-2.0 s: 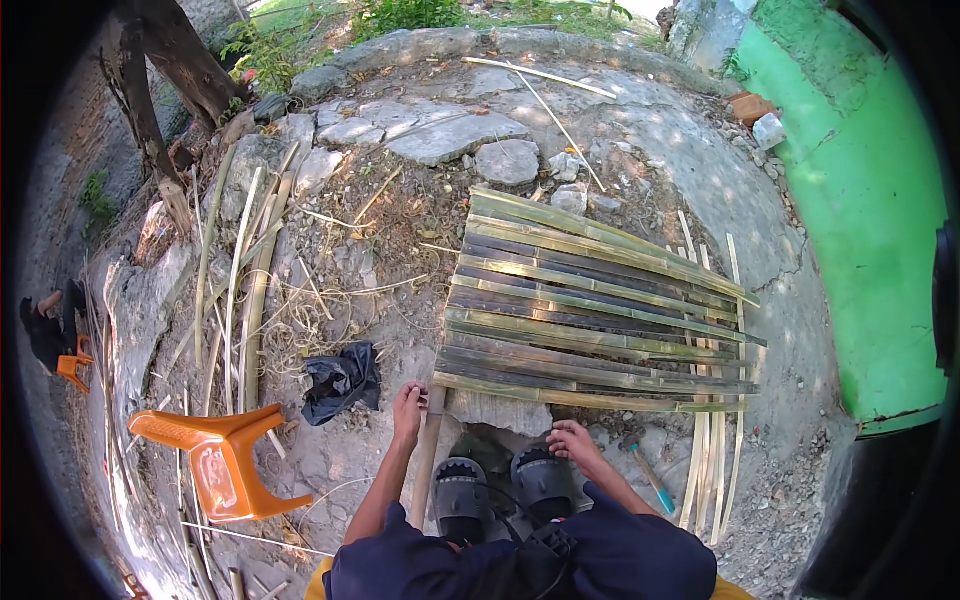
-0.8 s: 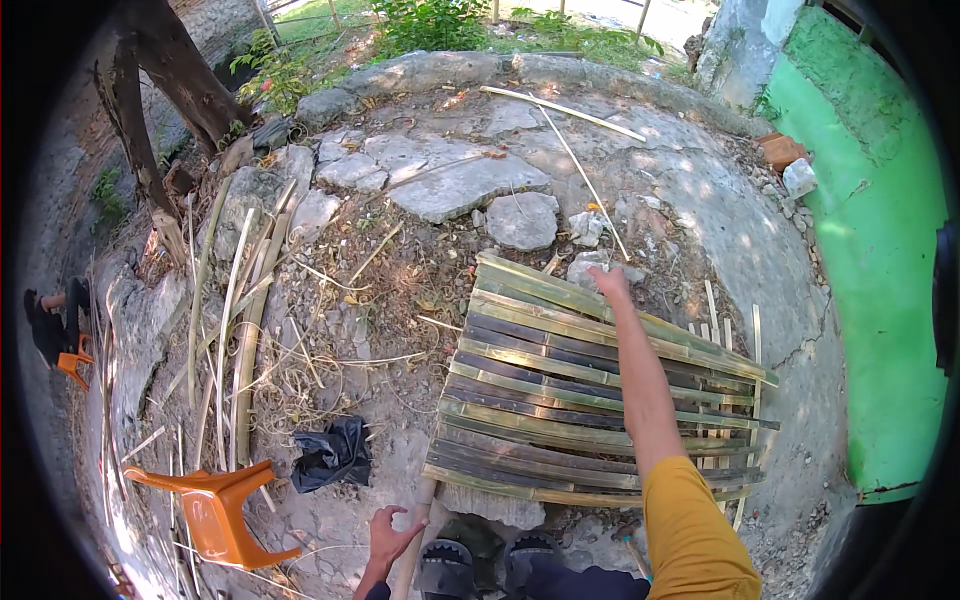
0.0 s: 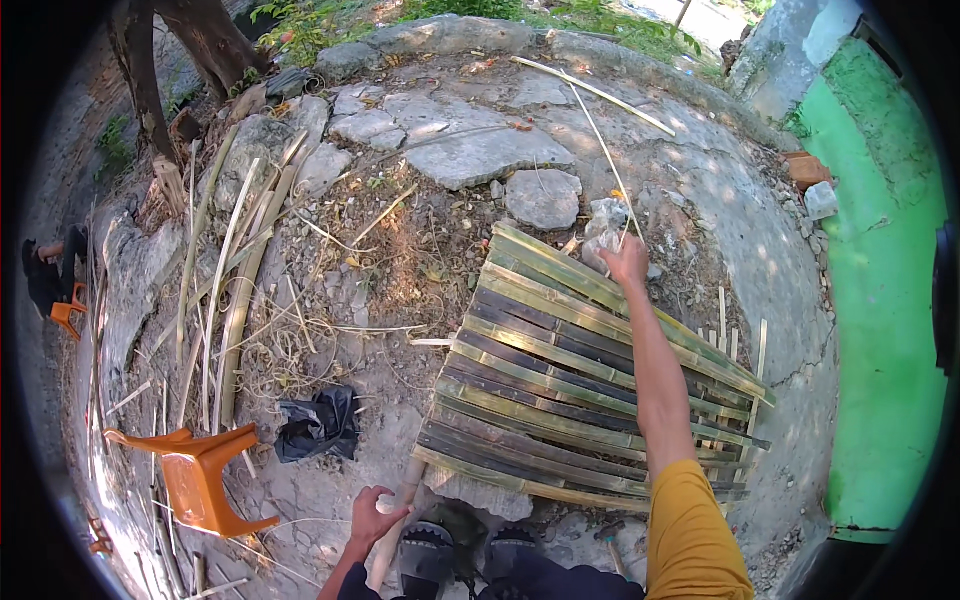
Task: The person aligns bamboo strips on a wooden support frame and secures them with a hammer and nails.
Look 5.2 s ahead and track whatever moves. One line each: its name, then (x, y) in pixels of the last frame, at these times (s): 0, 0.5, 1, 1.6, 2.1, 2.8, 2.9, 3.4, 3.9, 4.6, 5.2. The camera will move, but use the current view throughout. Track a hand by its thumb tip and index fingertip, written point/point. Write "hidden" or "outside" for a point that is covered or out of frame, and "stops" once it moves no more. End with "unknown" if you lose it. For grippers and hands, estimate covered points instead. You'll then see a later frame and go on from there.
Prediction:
small pale stone: (602, 247) (528, 184) (368, 404) (393, 433) (403, 450) (393, 434) stops
yellow-green bamboo strip: (570, 495) (570, 495) (570, 495) (570, 495) (570, 495) (569, 478) (573, 469) (566, 476) stops
left hand: (410, 506)/(390, 492) (423, 492)/(407, 492) (432, 487)/(415, 486) (428, 484)/(410, 486) (428, 481)/(410, 482) (421, 476)/(404, 477) (422, 476)/(405, 477) (417, 476)/(400, 479) (416, 473)/(401, 472) (408, 462)/(400, 458) (394, 434)/(384, 426)
right hand: (601, 248)/(621, 238) (550, 191)/(568, 153) (379, 399)/(368, 368) (389, 425)/(378, 409) (399, 437)/(380, 437) (478, 456)/(472, 434) (489, 464)/(486, 444) (475, 462)/(467, 447) (473, 461)/(467, 449) (479, 458)/(469, 445) (480, 459)/(476, 446)

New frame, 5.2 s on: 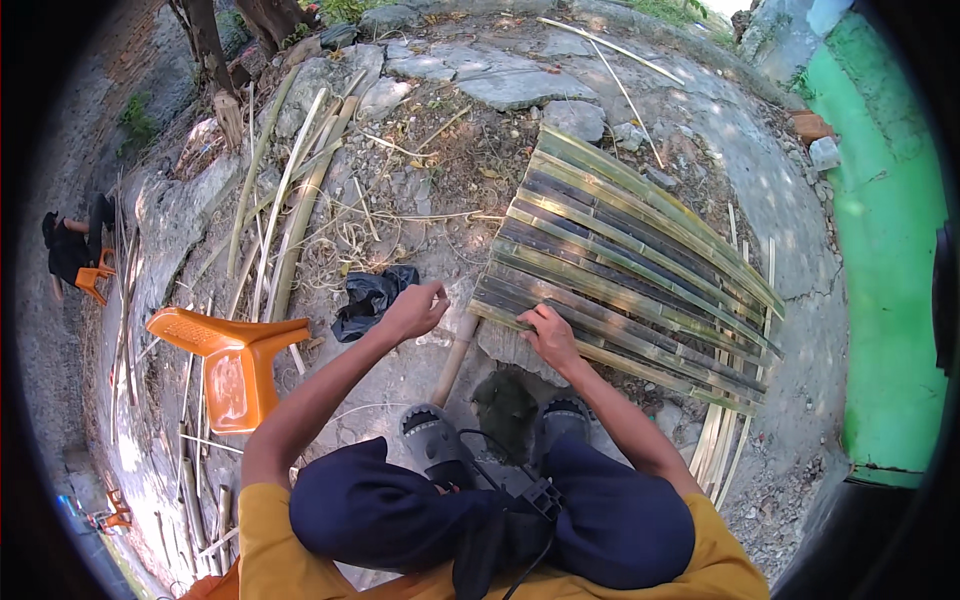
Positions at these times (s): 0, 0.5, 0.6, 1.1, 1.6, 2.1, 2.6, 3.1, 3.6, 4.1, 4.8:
hammer with teal-trimmed handle: hidden (646, 423) (646, 423) (646, 423) (646, 423) (646, 423) (646, 423) (653, 434) (659, 443) (653, 431) (513, 319)
left hand: (449, 298)/(439, 297) (517, 307)/(522, 311) (518, 305)/(526, 307) (489, 310)/(496, 304) (461, 319)/(449, 308) (477, 315)/(466, 300) (478, 312)/(472, 298) (471, 312)/(468, 309) (469, 307)/(463, 311) (473, 306)/(465, 308) (480, 305)/(474, 307)
right hand: (524, 331)/(521, 315) (525, 326)/(527, 302) (528, 326)/(530, 300) (508, 311)/(505, 301) (484, 299)/(484, 288) (483, 306)/(489, 300) (482, 308)/(490, 304) (479, 317)/(482, 305) (665, 460)/(677, 452) (651, 450)/(655, 440) (522, 334)/(524, 326)

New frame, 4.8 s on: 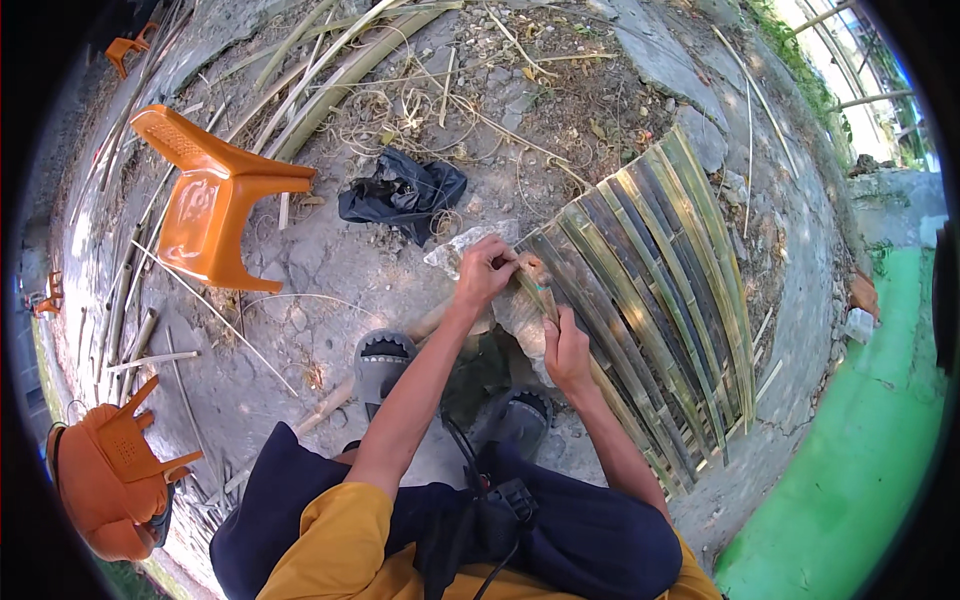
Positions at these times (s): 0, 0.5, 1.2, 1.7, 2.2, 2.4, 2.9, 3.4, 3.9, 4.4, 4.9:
left hand: (515, 259)/(507, 256) (515, 257)/(509, 254) (512, 256)/(508, 253) (516, 257)/(510, 254) (516, 257)/(507, 255) (520, 257)/(510, 254) (518, 256)/(509, 253) (520, 257)/(507, 255) (521, 256)/(510, 254) (522, 267)/(515, 244) (517, 264)/(493, 233)

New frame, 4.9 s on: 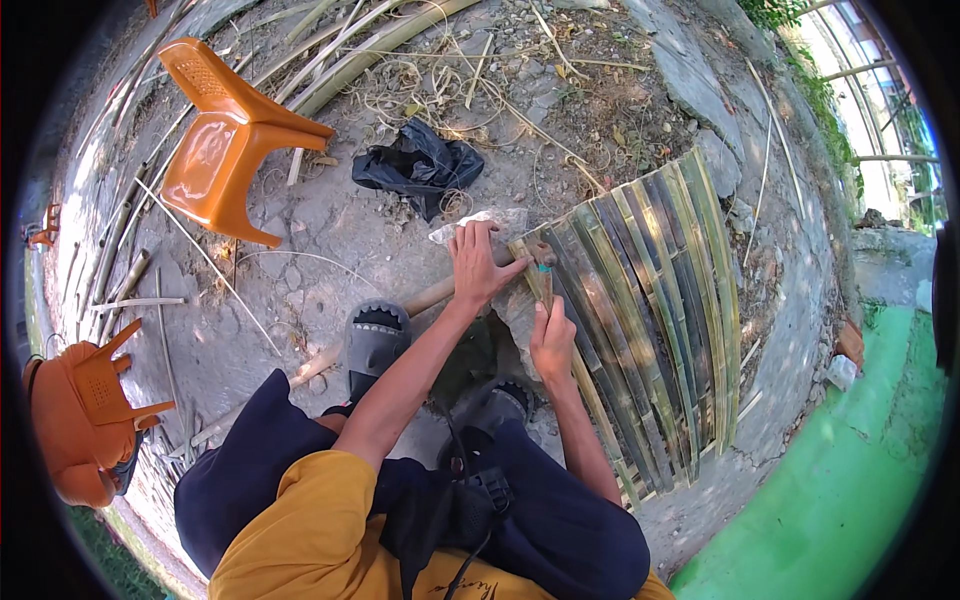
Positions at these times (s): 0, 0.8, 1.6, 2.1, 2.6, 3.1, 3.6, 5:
hammer with teal-trimmed handle: (545, 282) (553, 275) (561, 275) (551, 275) (573, 277) (597, 277) (564, 262) (551, 269)
left hand: (520, 252)/(502, 218) (575, 340)/(601, 298) (584, 336)/(609, 304) (585, 335)/(609, 305) (580, 335)/(599, 308) (576, 327)/(594, 304) (574, 321)/(593, 299) (582, 328)/(607, 302)
right hand: (537, 300)/(544, 300) (552, 296)/(553, 285) (560, 293)/(572, 274) (555, 295)/(570, 275) (570, 291)/(578, 276) (565, 285)/(571, 268) (556, 282)/(564, 265) (548, 285)/(561, 280)

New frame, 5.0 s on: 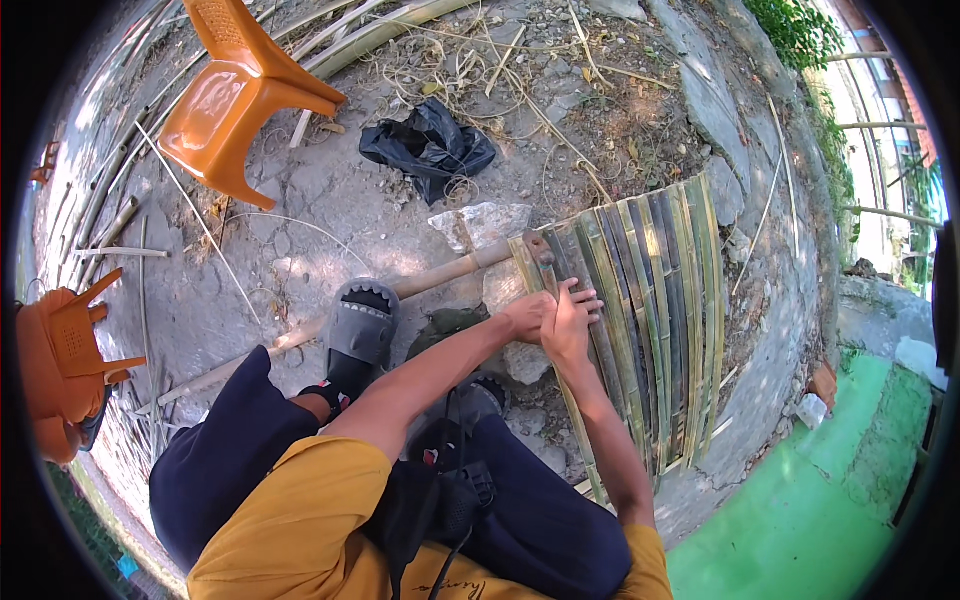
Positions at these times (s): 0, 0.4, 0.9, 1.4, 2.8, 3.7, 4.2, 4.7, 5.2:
small pale stone: (480, 226) (480, 226) (480, 226) (480, 226) (512, 226) (521, 228) (507, 227) (516, 237) (524, 239)
hammer with teal-trimmed handle: (547, 273) (539, 262) (532, 268) (532, 266) (598, 391) (587, 393) (583, 393) (580, 399) (571, 395)
left hand: (569, 335)/(597, 313) (569, 333)/(594, 309) (569, 332)/(597, 310) (571, 334)/(600, 311) (463, 234)/(472, 184) (489, 209)/(468, 183) (480, 218)/(443, 204) (479, 222)/(455, 176) (477, 254)/(472, 226)
right hand: (542, 289)/(555, 285) (546, 282)/(558, 281) (538, 283)/(553, 277) (540, 289)/(554, 279) (598, 384)/(580, 391) (587, 387)/(570, 398) (581, 389)/(564, 398) (576, 393)/(564, 398) (553, 389)/(565, 397)

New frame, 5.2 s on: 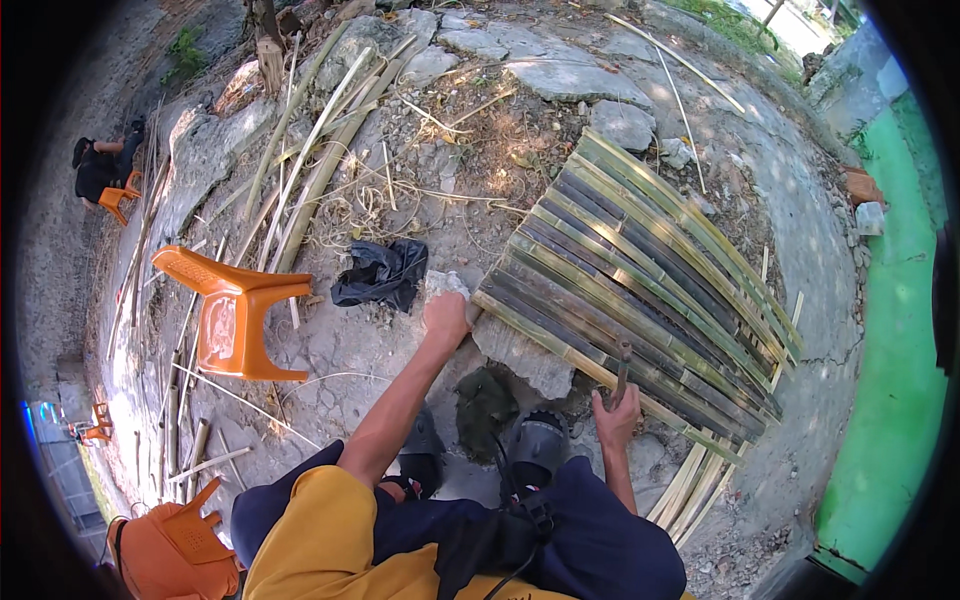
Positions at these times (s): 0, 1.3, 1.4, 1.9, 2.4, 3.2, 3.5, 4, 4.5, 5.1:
hammer with teal-trimmed handle: (619, 384) (614, 344) (619, 346) (616, 353) (610, 389) (532, 385) (529, 385) (534, 377) (555, 379) (586, 337)
yellow-green bamboo strip: (598, 372) (604, 357) (606, 359) (608, 362) (621, 373) (618, 378) (616, 378) (614, 375) (606, 369) (598, 364)
left hand: (472, 325)/(454, 307) (482, 307)/(468, 293) (486, 309)/(472, 292) (480, 273)/(467, 265) (523, 247)/(505, 255) (516, 248)/(506, 255) (517, 250)/(506, 258) (514, 252)/(504, 259) (475, 256)/(465, 250) (476, 320)/(463, 306)
right hand: (600, 390)/(615, 389) (603, 364)/(620, 357) (604, 365)/(623, 358) (604, 365)/(618, 369) (581, 383)/(596, 384) (533, 393)/(541, 375) (533, 395)/(538, 378) (545, 383)/(547, 370) (557, 386)/(563, 377) (577, 352)/(590, 336)

